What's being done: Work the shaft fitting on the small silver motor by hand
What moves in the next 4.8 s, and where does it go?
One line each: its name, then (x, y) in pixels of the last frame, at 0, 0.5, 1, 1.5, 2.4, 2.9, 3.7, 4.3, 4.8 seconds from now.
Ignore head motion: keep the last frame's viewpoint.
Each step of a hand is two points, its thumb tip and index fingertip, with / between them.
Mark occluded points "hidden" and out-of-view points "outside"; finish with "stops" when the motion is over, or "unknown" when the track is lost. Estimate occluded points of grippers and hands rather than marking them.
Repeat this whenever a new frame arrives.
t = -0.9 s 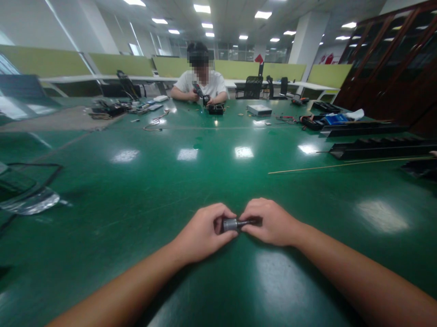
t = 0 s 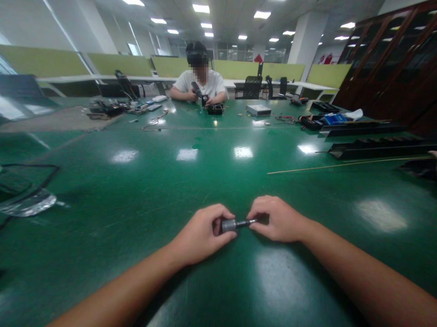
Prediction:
left hand: (232, 234)/(232, 224) (233, 235)/(232, 225) (233, 235)/(233, 225) (233, 230)/(236, 220) (234, 233)/(234, 224) (235, 234)/(234, 224) (234, 234)/(234, 225) (236, 225)/(239, 223) (234, 232)/(235, 224)
right hand: (252, 227)/(249, 224) (260, 223)/(256, 222) (257, 225)/(254, 224) (239, 229)/(237, 226) (246, 229)/(243, 225) (252, 226)/(250, 224) (262, 223)/(260, 222) (239, 228)/(237, 226) (241, 231)/(238, 227)

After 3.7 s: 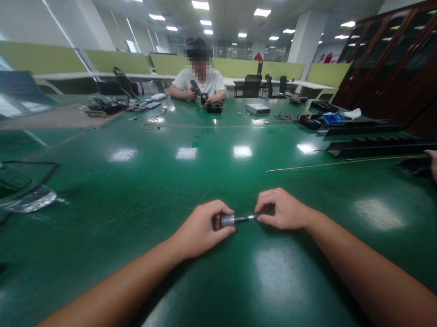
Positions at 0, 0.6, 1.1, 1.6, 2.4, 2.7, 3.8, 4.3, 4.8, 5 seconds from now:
left hand: (233, 229)/(233, 220) (235, 220)/(237, 218) (233, 227)/(233, 220) (234, 228)/(233, 220) (235, 228)/(232, 221) (235, 229)/(232, 221) (234, 222)/(233, 220) stops
right hand: (260, 218)/(258, 218) (237, 224)/(236, 221) (240, 226)/(237, 222) (245, 225)/(241, 222) (254, 221)/(252, 220) (258, 219)/(255, 218) (237, 220)/(236, 217) (241, 224)/(238, 221) (247, 221)/(242, 218) (249, 220)/(244, 217)

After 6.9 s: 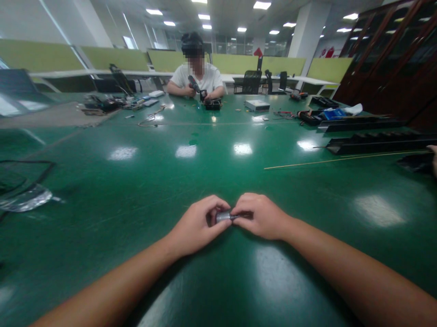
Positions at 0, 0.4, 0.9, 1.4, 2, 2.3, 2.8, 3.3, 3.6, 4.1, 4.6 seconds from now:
right hand: (235, 221)/(231, 219) (237, 222)/(234, 219) (245, 220)/(241, 217) (252, 216)/(248, 215) (255, 215)/(252, 214) (235, 220)/(234, 219) (234, 222)/(230, 219) (239, 222)/(235, 219) (243, 220)/(238, 217) (247, 218)/(243, 216) (252, 216)/(247, 214)

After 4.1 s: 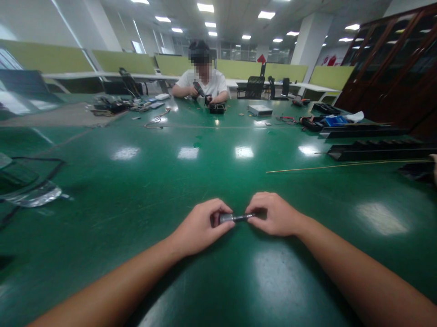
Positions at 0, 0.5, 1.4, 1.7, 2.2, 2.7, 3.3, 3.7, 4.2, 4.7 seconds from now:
right hand: (251, 220)/(247, 218) (256, 218)/(251, 216) (237, 222)/(236, 220) (237, 224)/(234, 220) (242, 224)/(238, 221) (246, 223)/(243, 220) (253, 220)/(249, 218) (260, 215)/(256, 213) (246, 222)/(245, 220) (238, 221)/(236, 219)

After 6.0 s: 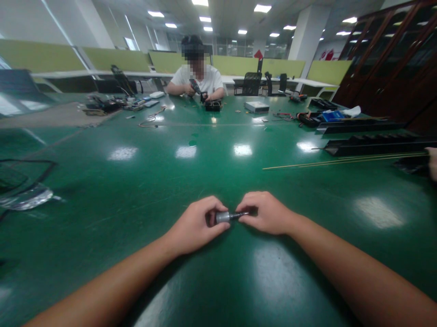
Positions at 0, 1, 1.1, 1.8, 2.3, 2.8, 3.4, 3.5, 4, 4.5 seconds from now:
right hand: (241, 220)/(237, 216) (249, 217)/(245, 215) (250, 216)/(246, 214) (252, 216)/(250, 213) (234, 220)/(231, 218) (233, 222)/(231, 219) (249, 217)/(246, 215) (254, 215)/(251, 212) (255, 214)/(253, 211) (245, 221)/(242, 217)

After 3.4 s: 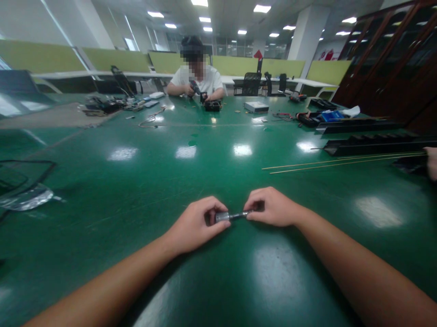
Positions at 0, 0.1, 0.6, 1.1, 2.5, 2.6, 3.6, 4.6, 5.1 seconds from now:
right hand: (249, 217)/(246, 215) (254, 215)/(250, 212) (255, 214)/(252, 211) (244, 221)/(242, 217) (234, 224)/(229, 220) (234, 224)/(229, 220) (241, 222)/(237, 218) (257, 218)/(254, 214) (231, 218)/(229, 217)

